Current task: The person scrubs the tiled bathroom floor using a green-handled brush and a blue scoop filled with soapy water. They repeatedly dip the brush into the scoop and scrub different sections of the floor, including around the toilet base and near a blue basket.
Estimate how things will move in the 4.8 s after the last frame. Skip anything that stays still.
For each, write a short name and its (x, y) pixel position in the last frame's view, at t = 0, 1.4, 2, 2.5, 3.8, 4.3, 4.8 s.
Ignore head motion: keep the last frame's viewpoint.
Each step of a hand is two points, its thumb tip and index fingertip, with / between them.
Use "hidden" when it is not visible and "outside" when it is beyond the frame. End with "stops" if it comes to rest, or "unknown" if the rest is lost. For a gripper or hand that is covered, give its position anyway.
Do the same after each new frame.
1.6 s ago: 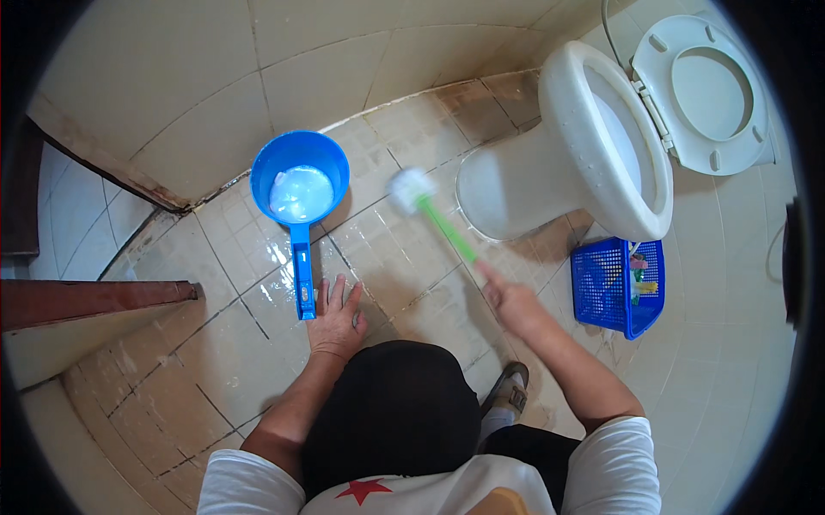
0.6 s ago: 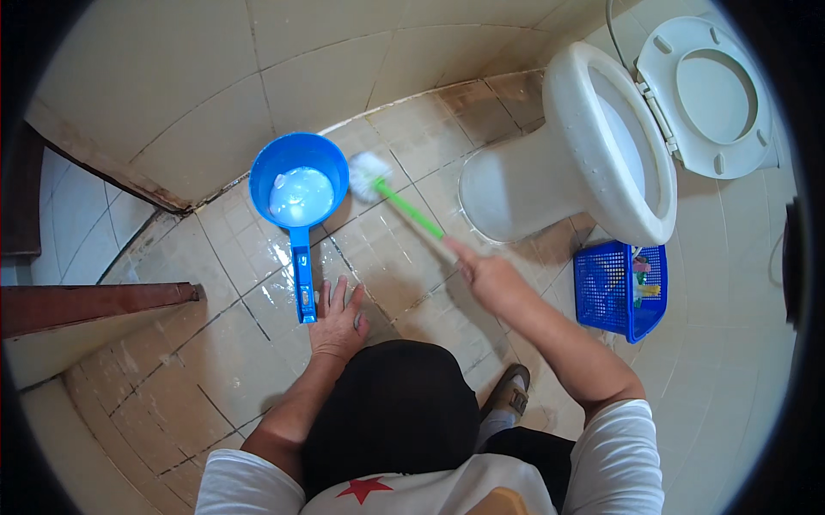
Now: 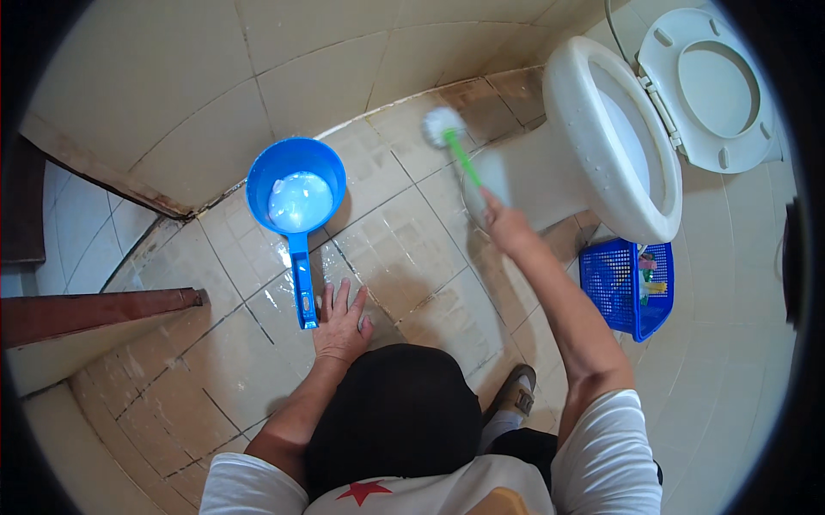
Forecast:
green-handled toilet brush with white bristles: (459, 152) (416, 169) (396, 237) (413, 241) (489, 242) (534, 282) (580, 285)
blue plastic water scoop: (297, 198) (297, 198) (297, 198) (297, 198) (297, 198) (297, 198) (376, 255)
left hand: (359, 321)/(358, 290) (357, 321)/(356, 290) (355, 323)/(352, 291) (351, 323)/(350, 292) (346, 372)/(310, 317) (277, 293)/(223, 240) (330, 325)/(317, 307)
right hand: (476, 218)/(471, 196) (470, 229)/(462, 208) (470, 305)/(457, 280) (479, 316)/(469, 290) (512, 296)/(495, 278) (555, 341)/(546, 322) (578, 338)/(574, 321)

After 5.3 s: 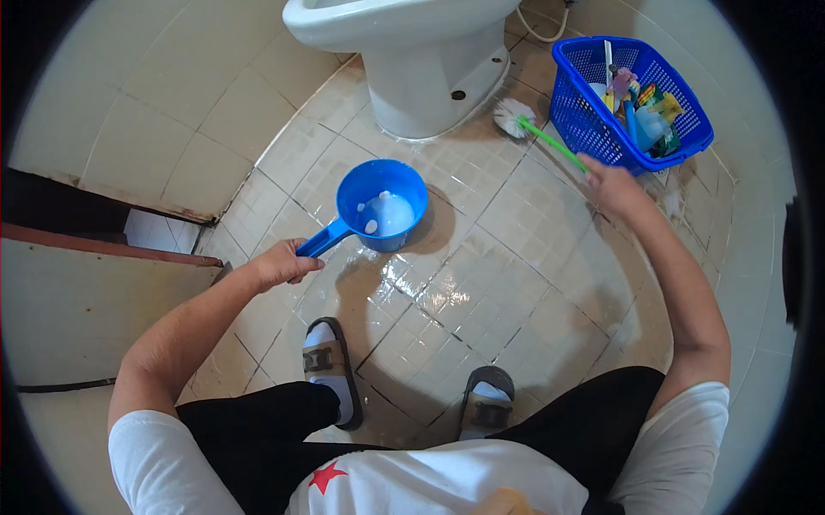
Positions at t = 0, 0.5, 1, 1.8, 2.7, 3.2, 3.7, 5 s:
green-handled toilet brush with white bristles: (540, 134) (431, 207) (440, 215) (537, 138) (536, 130) (535, 156) (523, 186) (472, 173)
blue plastic water scoop: (375, 210) (403, 215) (405, 214) (341, 216) (341, 216) (341, 216) (341, 216) (330, 217)
left hand: (321, 266)/(312, 262) (329, 259)/(321, 249) (332, 257)/(325, 245) (216, 314)/(203, 258) (254, 410)/(209, 339) (250, 410)/(212, 342) unknown
right hand: (585, 182)/(576, 162) (521, 218)/(495, 207) (521, 246)/(487, 224) (582, 199)/(555, 175) (574, 192)/(553, 172) (584, 220)/(559, 194) (576, 251)/(557, 231) (548, 228)/(521, 204)

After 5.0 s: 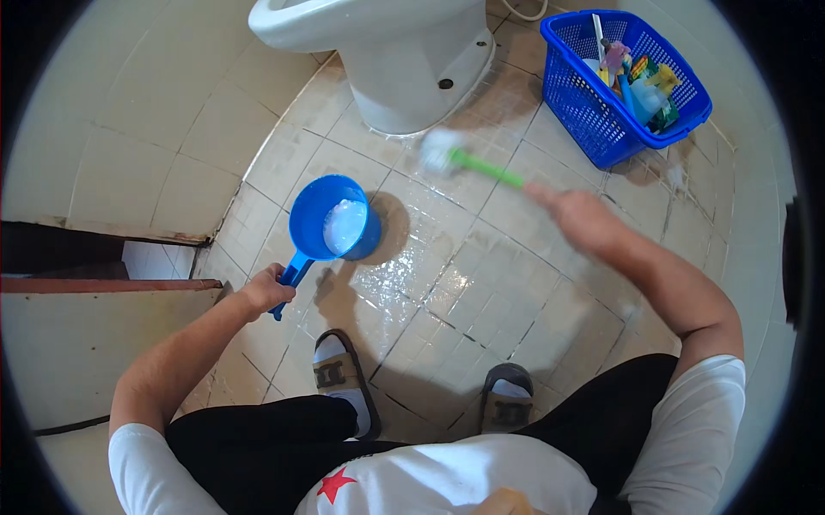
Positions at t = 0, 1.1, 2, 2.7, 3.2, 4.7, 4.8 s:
green-handled toilet brush with white bristles: (474, 164) (374, 232) (385, 154) (446, 282) (447, 289) (456, 264) (503, 158)
blue plastic water scoop: (330, 223) (231, 245) (266, 250) (330, 227) (343, 231) (353, 237) (359, 239)
left hand: (291, 292)/(288, 277) (212, 344)/(210, 337) (239, 347)/(232, 343) (278, 314)/(270, 310) (286, 314)/(279, 309) (286, 323)/(280, 316) (290, 322)/(285, 313)
right hand: (559, 216)/(529, 193) (470, 244)/(433, 244) (450, 197)/(421, 184) (549, 278)/(513, 266) (548, 285)/(509, 276) (546, 264)/(515, 257) (569, 204)/(544, 187)

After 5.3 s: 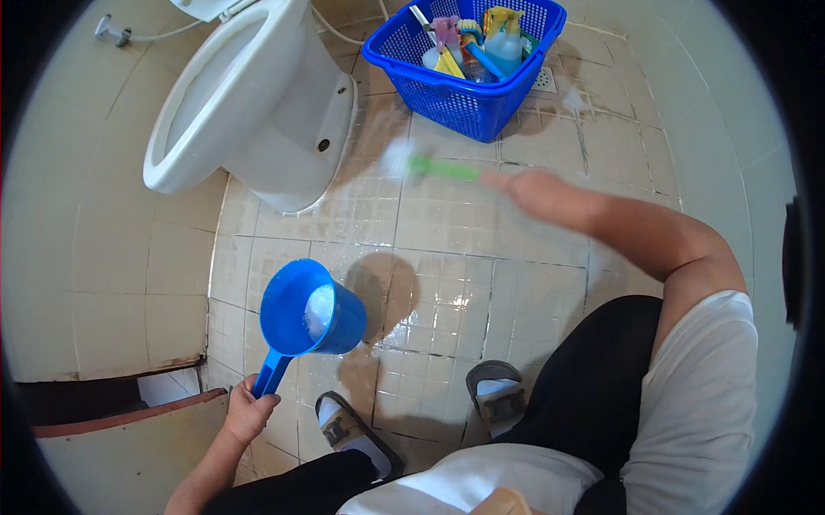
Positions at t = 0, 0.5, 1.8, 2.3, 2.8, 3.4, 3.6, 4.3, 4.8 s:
green-handled toilet brush with white bristles: (436, 167) (594, 163) (666, 194) (658, 186) (654, 190) (655, 191) (656, 188) (654, 180) (642, 164)
blue plastic water scoop: (307, 314) (322, 319) (591, 238) (594, 238) (594, 238) (594, 238) (594, 238) (594, 238) (534, 240)
blue plastic basket of cleaning supplies: (464, 64) (464, 64) (464, 64) (458, 59) (343, 221) (249, 335) (249, 331) (210, 267) (210, 267)
left hand: (274, 398)/(270, 392) (278, 397)/(270, 393) (533, 271)/(521, 244) (479, 128)/(476, 91) (248, 315)/(257, 303) (277, 308)/(244, 291) (264, 300)/(246, 287) (432, 246)/(428, 216) (486, 268)/(477, 282)
right hand: (506, 192)/(481, 182) (610, 234)/(602, 223) (631, 252)/(644, 236) (628, 250)/(638, 233) (629, 251)/(637, 233) (628, 248)/(637, 233) (629, 248)/(638, 233) (624, 250)/(633, 235) (645, 237)/(641, 216)

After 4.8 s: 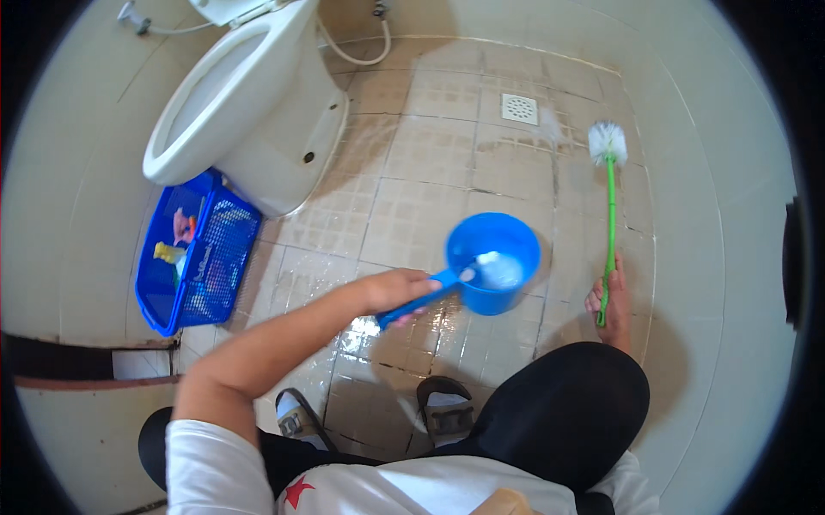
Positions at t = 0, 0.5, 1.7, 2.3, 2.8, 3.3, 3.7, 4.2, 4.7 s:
green-handled toilet brush with white bristles: (611, 200) (329, 229) (400, 216) (356, 180) (438, 117) (459, 152) (451, 190) (449, 206) (390, 190)
blue plastic water scoop: (486, 265) (249, 301) (280, 278) (284, 288) stops
left hand: (437, 287)/(429, 300) (245, 356)/(245, 351) (261, 330)/(262, 326) (148, 419)/(139, 387) (136, 405)/(127, 369) (152, 404)/(151, 364) (163, 391)/(168, 352) (171, 376)/(178, 341) (155, 378)/(158, 346)
right hand: (606, 271)/(606, 251) (450, 180)/(412, 167) (478, 225)/(455, 215) (427, 184)/(410, 178) (482, 147)/(467, 134) (514, 191)/(505, 178) (512, 229)/(504, 212) (509, 264)/(498, 243) (456, 224)/(440, 214)

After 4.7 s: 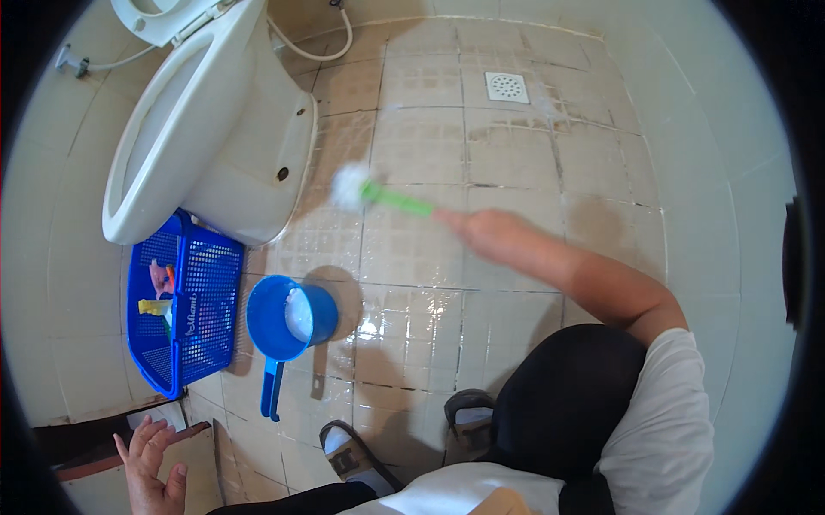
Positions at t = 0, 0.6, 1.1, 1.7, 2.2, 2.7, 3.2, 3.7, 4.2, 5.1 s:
green-handled toilet brush with white bristles: (387, 197) (329, 233) (363, 222) (422, 182) (408, 230) (398, 242) (412, 238) (458, 44) (389, 139) (367, 188)
blue plastic water scoop: (289, 322) (289, 322) (289, 322) (289, 322) (289, 322) (289, 322) (289, 322) (289, 322) (248, 324) (257, 328)
left hand: (178, 464)/(171, 430) (177, 471)/(170, 442) (173, 452)/(169, 422) (184, 454)/(170, 425) (187, 449)/(171, 417) (192, 455)/(174, 419) (181, 436)/(168, 402) (276, 378)/(260, 350) (262, 372)/(259, 364) (322, 394)/(279, 360)
right hand: (467, 227)/(446, 217) (406, 215)/(393, 213) (449, 217)/(431, 207) (503, 212)/(487, 197) (497, 249)/(478, 239) (490, 258)/(471, 241) (497, 260)/(483, 242) (492, 126)/(489, 117) (438, 181)/(425, 161) (439, 235)/(412, 218)

